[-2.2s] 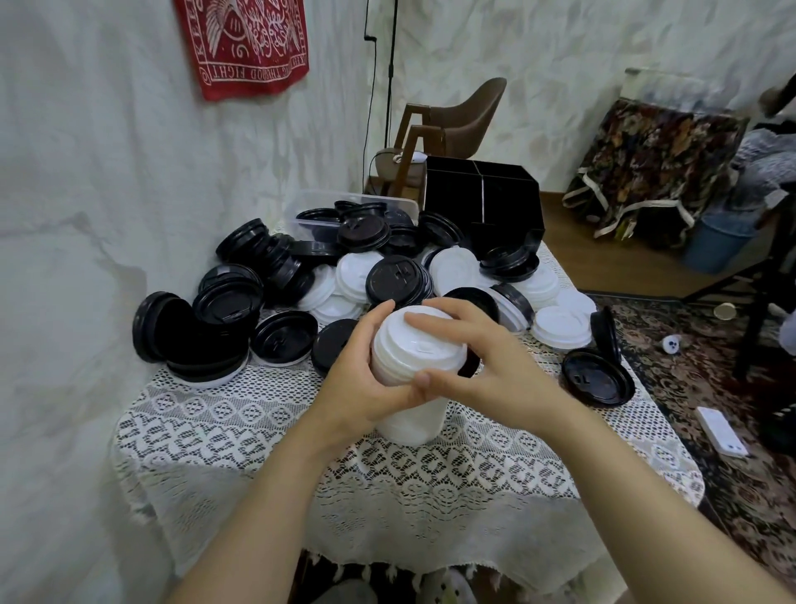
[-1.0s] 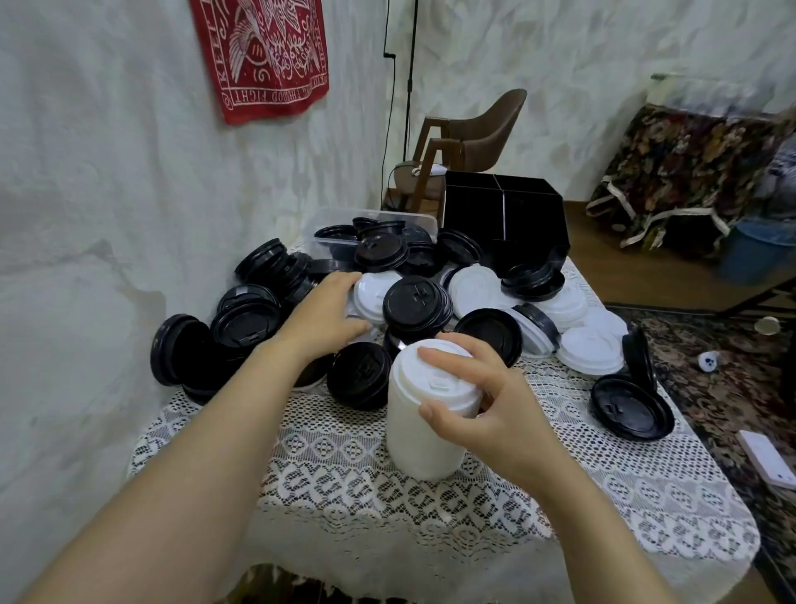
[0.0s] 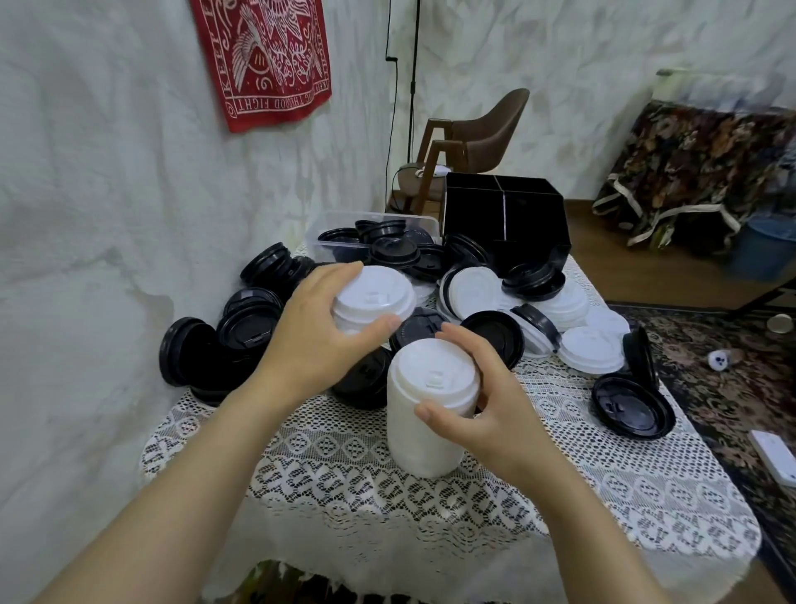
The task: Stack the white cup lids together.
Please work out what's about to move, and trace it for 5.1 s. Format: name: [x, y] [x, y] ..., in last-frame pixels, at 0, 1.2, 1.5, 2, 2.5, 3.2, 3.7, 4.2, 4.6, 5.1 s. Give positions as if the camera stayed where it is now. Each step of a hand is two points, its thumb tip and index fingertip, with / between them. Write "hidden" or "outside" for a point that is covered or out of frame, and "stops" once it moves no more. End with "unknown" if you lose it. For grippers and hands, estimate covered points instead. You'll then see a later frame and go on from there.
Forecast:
white cup lid: [374, 296] [439, 375] stops
white cup lid: [475, 291] [475, 291] [475, 291] [474, 290] [468, 287] [539, 412] [539, 416] [552, 430] [553, 461] [560, 446]
left hand: [402, 319]/[365, 262] [473, 408]/[442, 326] [473, 409]/[447, 333] [471, 409]/[446, 334] [471, 412]/[447, 334] [470, 408]/[445, 333] [468, 409]/[445, 335] [472, 410]/[444, 335] [472, 409]/[443, 335] [475, 419]/[430, 326]
right hand: [409, 414]/[434, 331] [421, 427]/[431, 343] [468, 422]/[451, 339] [459, 299]/[487, 257] [447, 303]/[484, 259] [523, 350]/[533, 322] [514, 446]/[515, 405] [580, 420]/[559, 409] [600, 457]/[585, 463] [543, 485]/[541, 403]

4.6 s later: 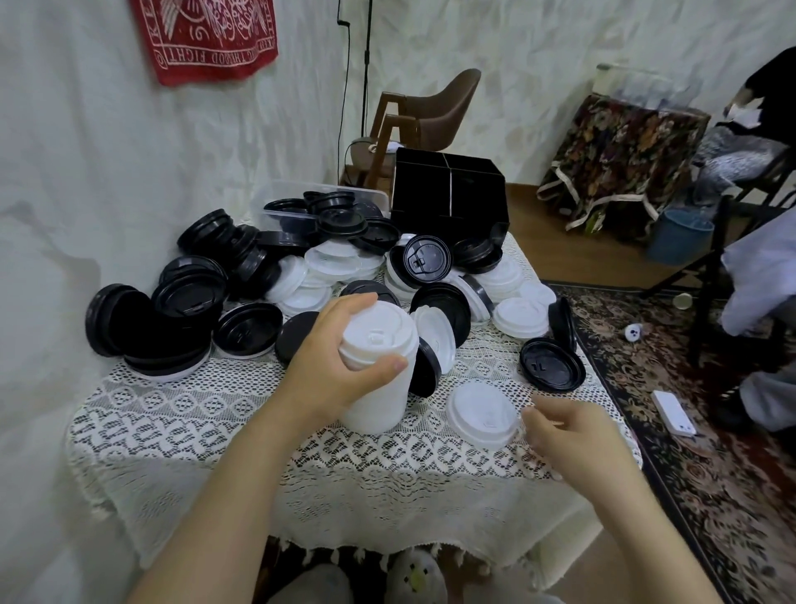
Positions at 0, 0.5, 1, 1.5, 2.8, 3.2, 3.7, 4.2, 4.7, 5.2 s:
white cup lid: [483, 413] [489, 399] [377, 315] [375, 329] [376, 330] [376, 330] [376, 330] [376, 330] [376, 330] hidden
white cup lid: [333, 260] [333, 260] [333, 260] [333, 260] [328, 251] [278, 340] [266, 406] [269, 409] [293, 312] [379, 326]
left hand: [408, 364]/[384, 298] [412, 374]/[373, 291] [411, 378]/[374, 292] [402, 382]/[367, 287] [312, 251]/[318, 249] [246, 315]/[267, 306] [265, 374]/[259, 338] [274, 444]/[269, 359] [313, 343]/[285, 275] [400, 353]/[377, 283]
right hand: [521, 407]/[509, 413] [473, 433]/[474, 363] [364, 348]/[365, 281] [364, 362]/[361, 300] [361, 365]/[359, 305] [363, 362]/[361, 304] [363, 362]/[361, 305] [364, 366]/[361, 307] [362, 369]/[380, 283] [364, 374]/[396, 277]

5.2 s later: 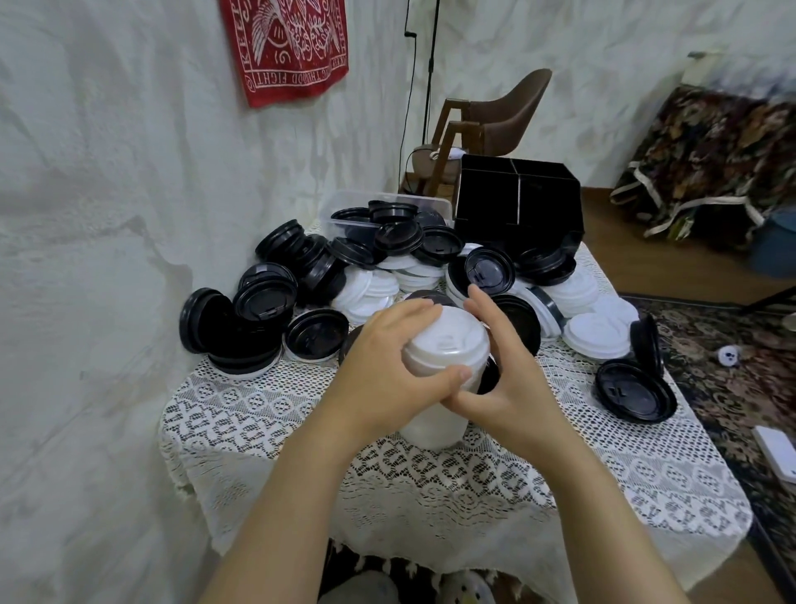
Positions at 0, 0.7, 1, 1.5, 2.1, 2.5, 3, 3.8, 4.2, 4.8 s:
white cup lid: hidden [504, 351] [504, 351] [509, 353] [550, 380] [538, 378] [545, 334] [444, 334] [443, 337] [441, 340]
left hand: [467, 369]/[443, 295] [473, 370]/[453, 312] [475, 369]/[453, 308] [472, 367]/[453, 309] [475, 367]/[455, 309] [475, 368]/[453, 311] [477, 379]/[452, 311] [471, 384]/[427, 293] [471, 375]/[431, 298] [381, 330]/[387, 291]
right hand: [428, 388]/[463, 290] [494, 341]/[505, 286] [501, 399]/[482, 364] [499, 384]/[504, 384] [570, 393]/[572, 365] [507, 408]/[549, 352] [515, 362]/[560, 297] [441, 369]/[434, 302] [437, 360]/[426, 309] [426, 371]/[429, 313]

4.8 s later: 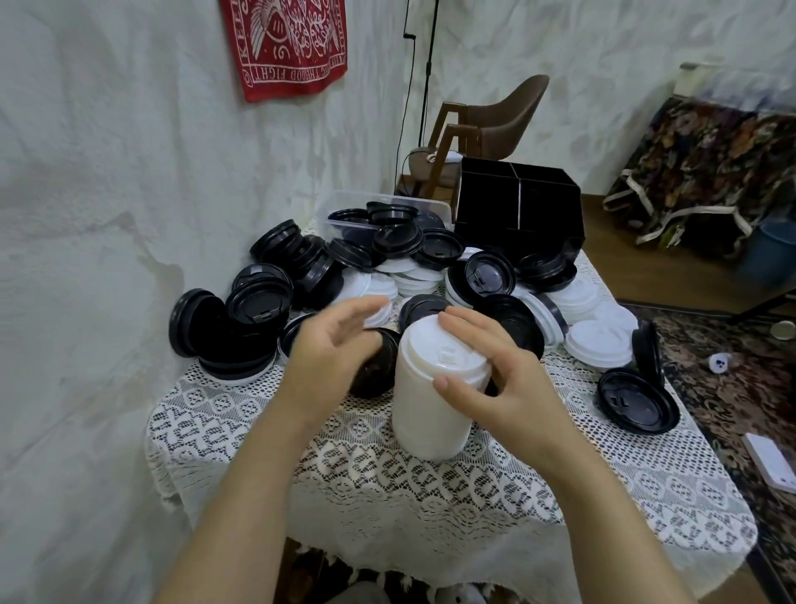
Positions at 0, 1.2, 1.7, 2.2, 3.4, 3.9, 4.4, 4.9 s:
white cup lid: [371, 290] [384, 302] [387, 296] [403, 268] [450, 340] stops
white cup lid: [552, 392] [552, 392] [552, 392] [552, 392] [552, 392] [552, 392] [573, 383] [572, 399]
left hand: [382, 336]/[389, 295] [398, 326]/[374, 284] [401, 314]/[376, 267] [417, 290]/[389, 231] [491, 373]/[443, 294] [485, 375]/[443, 306] [487, 376]/[445, 303] [481, 373]/[450, 309]
right hand: [429, 380]/[433, 319] [431, 378]/[433, 317] [431, 378]/[431, 321] [433, 381]/[452, 298] [445, 391]/[465, 309] [535, 395]/[541, 329] [549, 372]/[568, 336] [538, 443]/[579, 350]

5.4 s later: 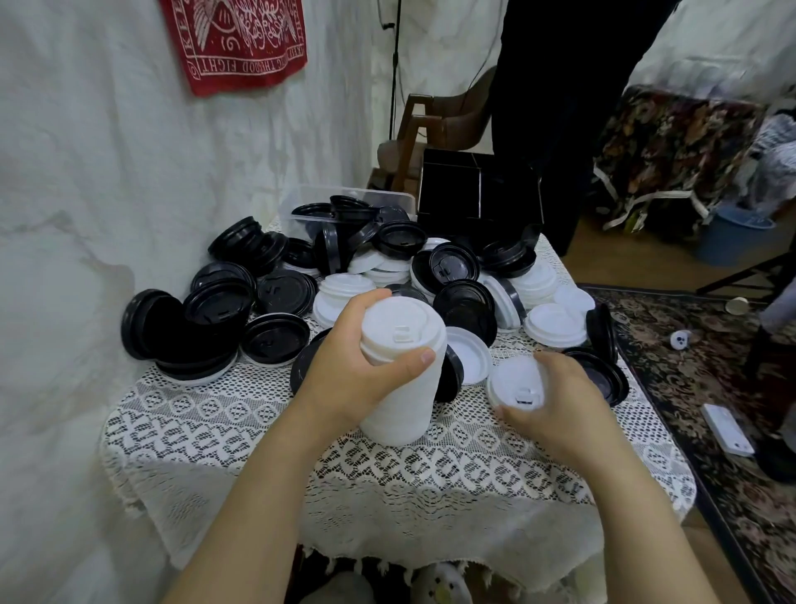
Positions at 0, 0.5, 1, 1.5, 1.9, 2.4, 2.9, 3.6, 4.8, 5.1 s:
white cup lid: [520, 386] [501, 315] [397, 323] [400, 327] [399, 329] [399, 329] [399, 329] hidden hidden hidden
white cup lid: [346, 290] [346, 290] [346, 290] [346, 290] [346, 290] [354, 288] [345, 284] [391, 314] [393, 306] [395, 313]
left hand: [436, 358]/[398, 291] [437, 368]/[397, 290] [429, 380]/[386, 286] [425, 388]/[390, 292] [320, 312]/[320, 271] [364, 298]/[348, 276] [359, 287]/[335, 265] [391, 340]/[380, 281] [411, 349]/[402, 269] [399, 353]/[412, 287]
right hand: [493, 406]/[530, 350] [469, 336]/[513, 270] [371, 345]/[403, 276] [371, 352]/[406, 280] [366, 357]/[399, 283] [369, 360]/[399, 283] [369, 361]/[399, 288] [365, 355]/[401, 281] [369, 359]/[407, 286] [372, 363]/[418, 280]

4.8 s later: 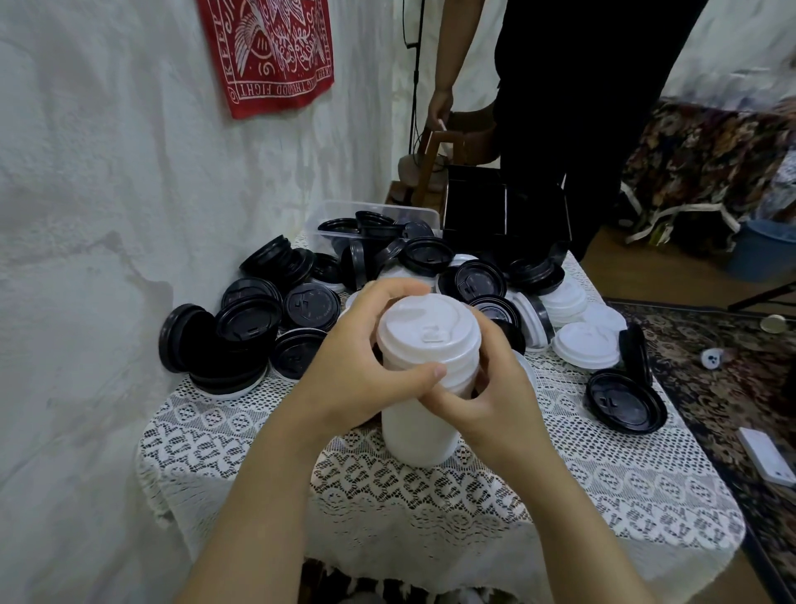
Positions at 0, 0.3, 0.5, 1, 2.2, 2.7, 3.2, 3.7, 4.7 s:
white cup lid: [429, 329] [430, 336] [432, 339] [434, 346] [434, 345] [434, 345] [434, 345] [434, 345] hidden
white cup lid: hidden hidden hidden hidden [505, 373] [550, 413] [532, 409] [536, 390] [435, 340]
left hand: [449, 373]/[438, 292] [435, 376]/[447, 309] [445, 380]/[449, 319] [460, 376]/[449, 312] [465, 379]/[439, 308] [464, 377]/[439, 309] [462, 378]/[438, 309] [464, 384]/[435, 308] [467, 397]/[425, 305]
right hand: [404, 381]/[440, 307] [408, 386]/[451, 300] [413, 395]/[452, 301] [410, 394]/[441, 311] [499, 401]/[496, 389] [570, 362]/[543, 371] [494, 413]/[555, 365] [512, 412]/[541, 356] [420, 380]/[413, 320]

